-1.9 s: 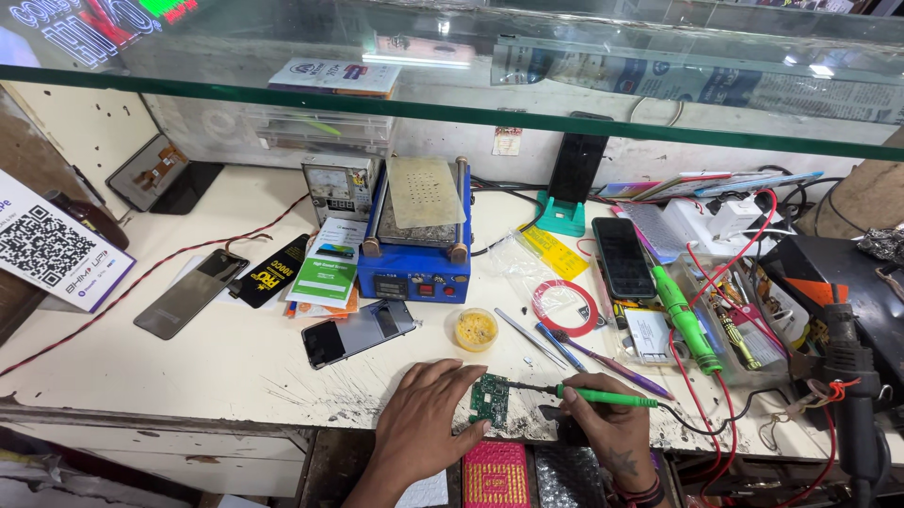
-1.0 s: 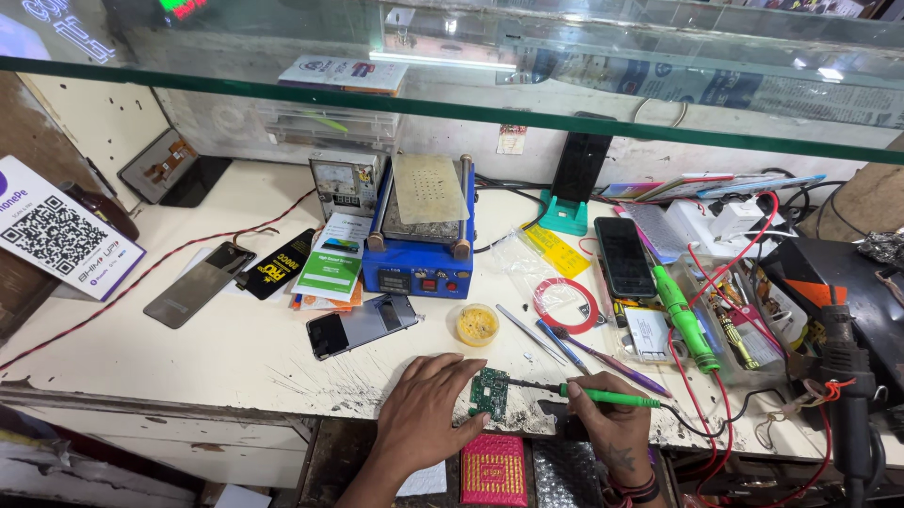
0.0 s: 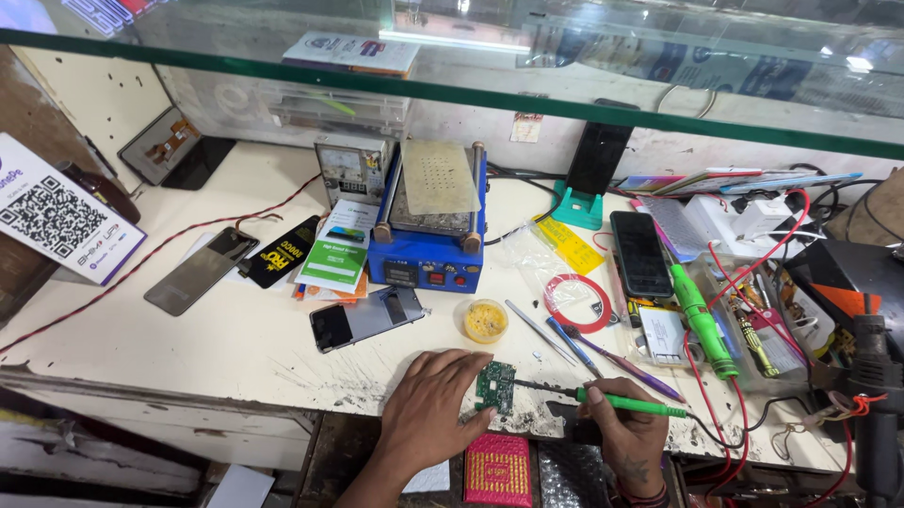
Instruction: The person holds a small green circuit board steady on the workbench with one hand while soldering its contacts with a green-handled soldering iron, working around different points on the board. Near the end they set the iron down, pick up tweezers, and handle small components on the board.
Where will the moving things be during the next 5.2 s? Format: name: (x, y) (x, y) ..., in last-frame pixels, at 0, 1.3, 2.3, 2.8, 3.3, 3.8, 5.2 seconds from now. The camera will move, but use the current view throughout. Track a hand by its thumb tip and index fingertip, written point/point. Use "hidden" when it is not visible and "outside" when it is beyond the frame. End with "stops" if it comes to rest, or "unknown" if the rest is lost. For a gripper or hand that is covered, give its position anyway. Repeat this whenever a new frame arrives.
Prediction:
green-handled soldering iron: (602, 399) (619, 407) (608, 407) (604, 408) (603, 404) (601, 403) (584, 349)
small green circuit board: (496, 387) (510, 386) (501, 382) (495, 384) (491, 379) (492, 375) (491, 333)
left hand: (490, 416)/(483, 355) (502, 421)/(504, 349) (495, 421)/(495, 343) (485, 418)/(487, 350) (482, 412)/(483, 345) (485, 409)/(483, 343) (478, 357)/(490, 308)
right hand: (592, 393)/(588, 388) (609, 397)/(604, 399) (600, 398)/(594, 398) (599, 399)/(594, 398) (596, 394)/(592, 395) (595, 393)/(591, 392) (578, 340)/(578, 346)

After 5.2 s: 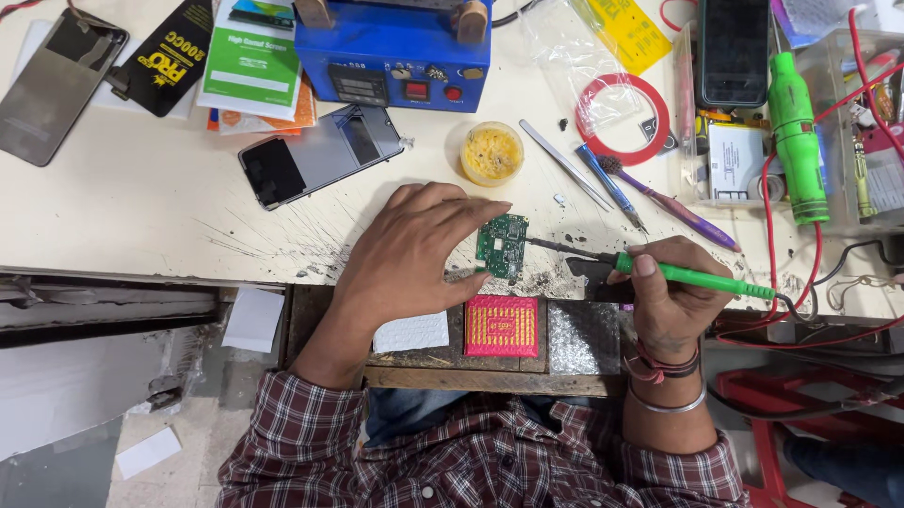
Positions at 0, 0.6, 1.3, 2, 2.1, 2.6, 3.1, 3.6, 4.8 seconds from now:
green-handled soldering iron: (650, 268) (643, 266) (647, 270) (648, 267) (648, 264) (647, 265) (651, 270) (649, 271) (641, 301)
small green circuit board: (501, 246) (498, 247) (502, 248) (502, 251) (501, 249) (500, 250) (505, 253) (503, 255) (490, 287)
left hand: (480, 281)/(501, 204) (478, 281)/(499, 207) (481, 284)/(500, 209) (481, 284)/(500, 212) (480, 284)/(499, 212) (480, 282)/(499, 212) (483, 286)/(502, 213) (482, 289)/(501, 215) (460, 322)/(497, 236)
right hand: (642, 255)/(639, 260) (634, 251)/(633, 257) (637, 256)/(634, 263) (640, 249)/(636, 256) (638, 248)/(634, 254) (640, 250)/(635, 257) (640, 252)/(636, 258) (641, 256)/(634, 261) (632, 290)/(625, 292)

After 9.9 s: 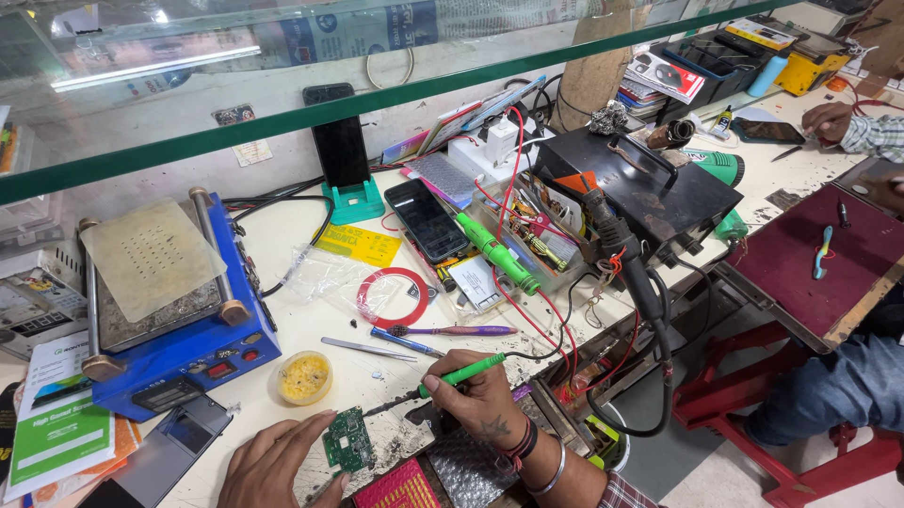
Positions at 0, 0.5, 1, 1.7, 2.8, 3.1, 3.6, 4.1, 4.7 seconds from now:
small green circuit board: (347, 440) (348, 438) (350, 436) (339, 421) (335, 424) (333, 424) (335, 423) (338, 424) (341, 433)
left hand: (339, 482)/(330, 409) (340, 477)/(331, 405) (341, 477)/(333, 403) (339, 456)/(324, 398) (336, 458)/(319, 400) (334, 459)/(319, 400) (334, 459)/(319, 400) (332, 464)/(321, 398) (334, 472)/(324, 399)
right hand: (429, 382)/(431, 387) (426, 380)/(428, 384) (428, 380)/(431, 385) (426, 365)/(428, 369) (420, 365)/(422, 369) (419, 365)/(421, 369) (421, 366)/(422, 370) (421, 371)/(420, 375) (421, 374)/(420, 378)

